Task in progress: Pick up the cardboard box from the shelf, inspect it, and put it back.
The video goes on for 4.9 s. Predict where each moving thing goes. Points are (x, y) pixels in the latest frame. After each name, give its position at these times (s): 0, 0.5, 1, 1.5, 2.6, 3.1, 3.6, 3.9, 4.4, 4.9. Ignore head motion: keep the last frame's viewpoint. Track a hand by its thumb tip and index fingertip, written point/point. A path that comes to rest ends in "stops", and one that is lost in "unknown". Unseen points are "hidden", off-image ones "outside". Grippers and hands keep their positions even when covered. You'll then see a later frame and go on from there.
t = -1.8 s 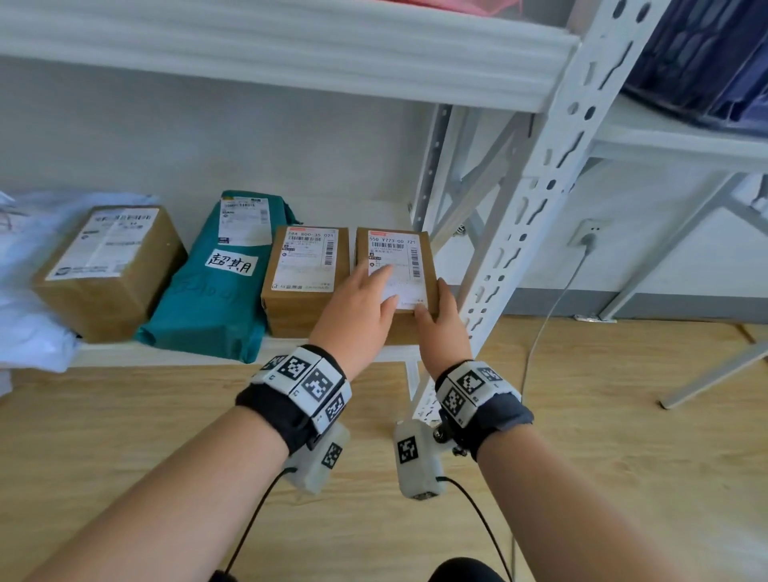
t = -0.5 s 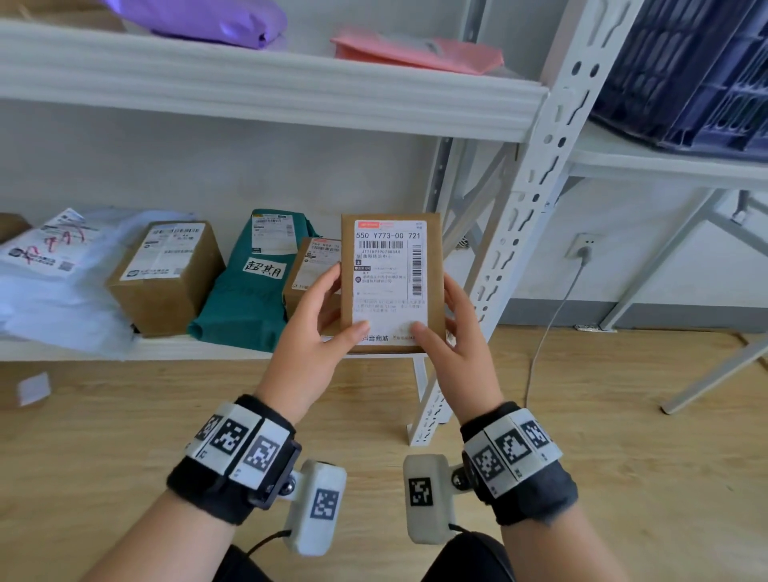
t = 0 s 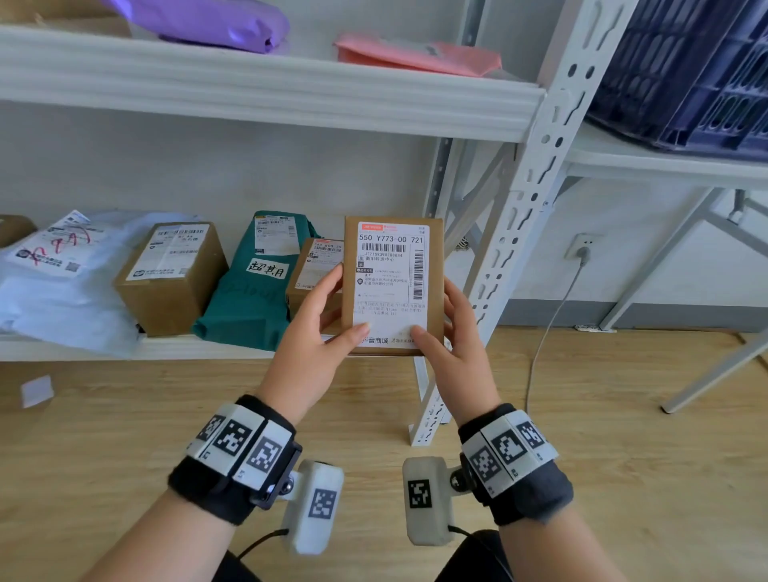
small cardboard box with white label: (392, 286) (394, 293) (398, 289) (423, 267) (411, 273) (415, 285) stops
left hand: (368, 326)/(346, 258) (368, 333)/(347, 267) (373, 328)/(351, 263) (410, 334)/(383, 238) (397, 307)/(389, 269) (401, 307)/(394, 285) (396, 315)/(390, 294) (359, 280)/(349, 248) (310, 273)/(297, 247) (308, 275)/(300, 245)
right hand: (414, 329)/(436, 276) (414, 335)/(438, 287) (409, 339)/(437, 282) (414, 333)/(469, 260) (412, 303)/(431, 255) (425, 308)/(428, 281) (427, 309)/(432, 275) (434, 323)/(429, 269) (331, 281)/(347, 255) (341, 281)/(367, 261)

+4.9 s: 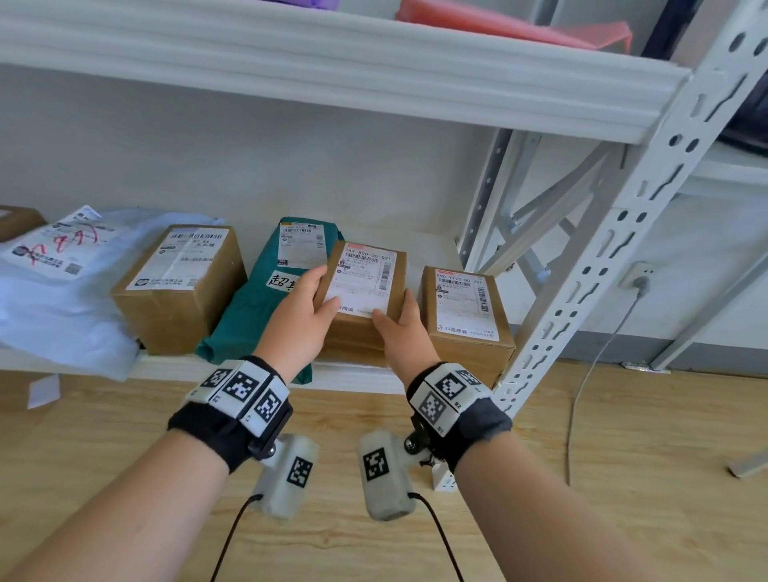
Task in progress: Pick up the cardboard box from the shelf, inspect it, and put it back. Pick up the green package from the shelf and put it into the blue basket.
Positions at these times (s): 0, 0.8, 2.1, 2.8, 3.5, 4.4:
small cardboard box with white label: (361, 295) (367, 282) (366, 348) (363, 355) (376, 289) (369, 310)
left hand: (338, 296)/(330, 259) (337, 338)/(312, 253) (338, 406)/(309, 322) (337, 413)/(308, 334) (353, 353)/(337, 266) (357, 334)/(343, 295)
right hand: (376, 306)/(406, 282) (380, 343)/(420, 266) (412, 383)/(419, 324) (410, 395)/(419, 334) (372, 359)/(431, 272) (382, 332)/(401, 287)

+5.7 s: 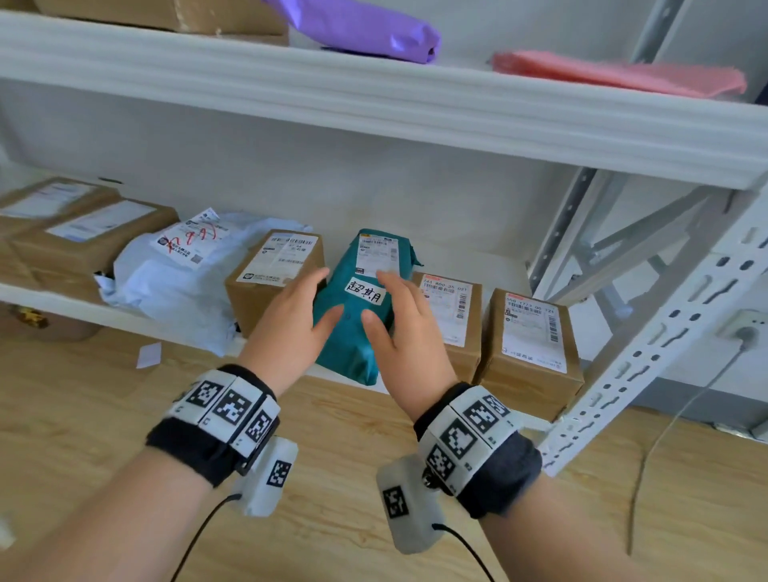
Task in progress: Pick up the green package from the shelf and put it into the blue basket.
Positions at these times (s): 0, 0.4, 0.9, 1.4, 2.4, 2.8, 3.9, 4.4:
green package: (362, 302) (346, 299) (341, 292) (355, 296) (356, 261) (359, 256) (345, 274) (347, 267)
left hand: (341, 302)/(329, 263) (335, 308)/(331, 264) (329, 317)/(332, 265) (339, 318)/(336, 270) (344, 310)/(321, 251) (324, 320)/(307, 236) (319, 317)/(309, 224) (319, 317)/(315, 225)
right hand: (365, 310)/(378, 270) (337, 306)/(369, 279) (343, 296)/(381, 283) (358, 303)/(391, 292) (352, 309)/(380, 275) (322, 327)/(394, 266) (366, 316)/(381, 255) (365, 313)/(379, 253)

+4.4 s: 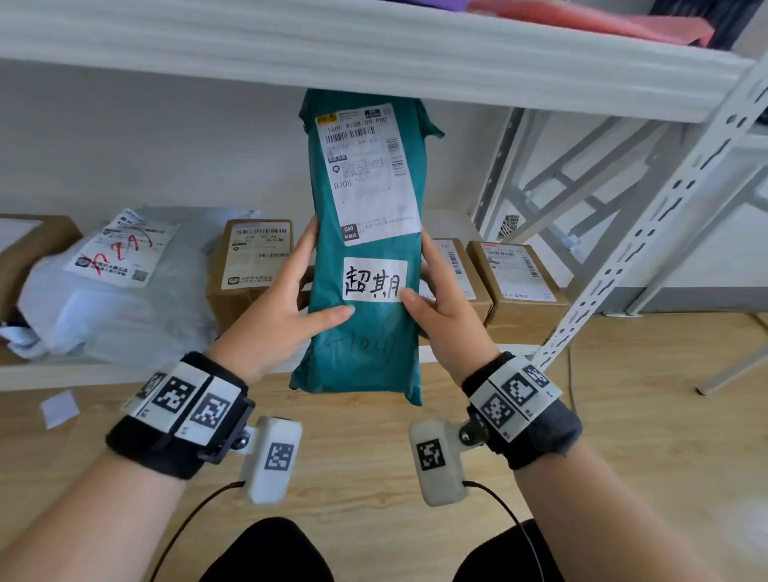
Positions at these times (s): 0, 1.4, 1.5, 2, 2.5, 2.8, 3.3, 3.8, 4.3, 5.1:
green package: (367, 247) (470, 272) (471, 267) (506, 301) outside hidden hidden hidden hidden hidden
right hand: (400, 290)/(407, 226) (506, 315)/(516, 261) (507, 316)/(516, 262) (560, 357)/(569, 274) outside unknown

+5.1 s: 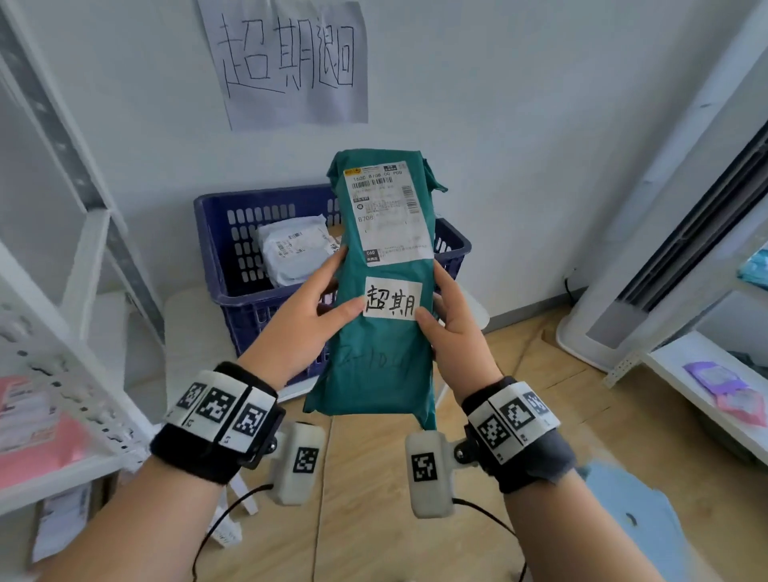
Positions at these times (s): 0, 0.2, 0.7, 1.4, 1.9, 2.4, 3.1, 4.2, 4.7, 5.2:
green package: (384, 284) (410, 247) (381, 217) (289, 162) (266, 196) (258, 236) (260, 261) (262, 304) (268, 305) (267, 318)
left hand: (363, 296)/(350, 238) (388, 261)/(366, 212) (356, 235)/(327, 193) (270, 175)/(252, 141) (250, 203)/(234, 175) (244, 240)/(234, 219) (260, 270)/(230, 238) (268, 285)/(255, 273) (263, 295)/(243, 285) (261, 296)/(245, 285)
right hand: (415, 310)/(418, 261) (430, 269)/(432, 223) (395, 234)/(387, 194) (309, 183)/(302, 148) (283, 207)/(275, 181) (280, 248)/(266, 231) (272, 267)/(266, 269) (264, 276)/(250, 262) (267, 267)/(260, 269) (256, 257)/(250, 257)

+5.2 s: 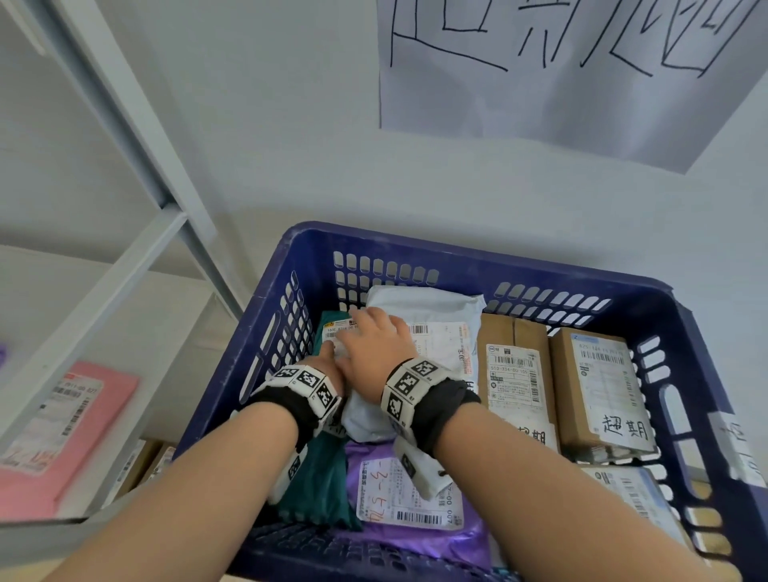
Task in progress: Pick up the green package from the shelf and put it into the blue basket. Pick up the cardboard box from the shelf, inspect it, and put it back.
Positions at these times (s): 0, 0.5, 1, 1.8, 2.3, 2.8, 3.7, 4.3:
left hand: (331, 387)/(328, 350) (364, 332)/(364, 301) (377, 323)/(377, 256) outside unknown
right hand: (335, 351)/(337, 333) (401, 317)/(412, 280) (425, 332)/(447, 285) outside unknown

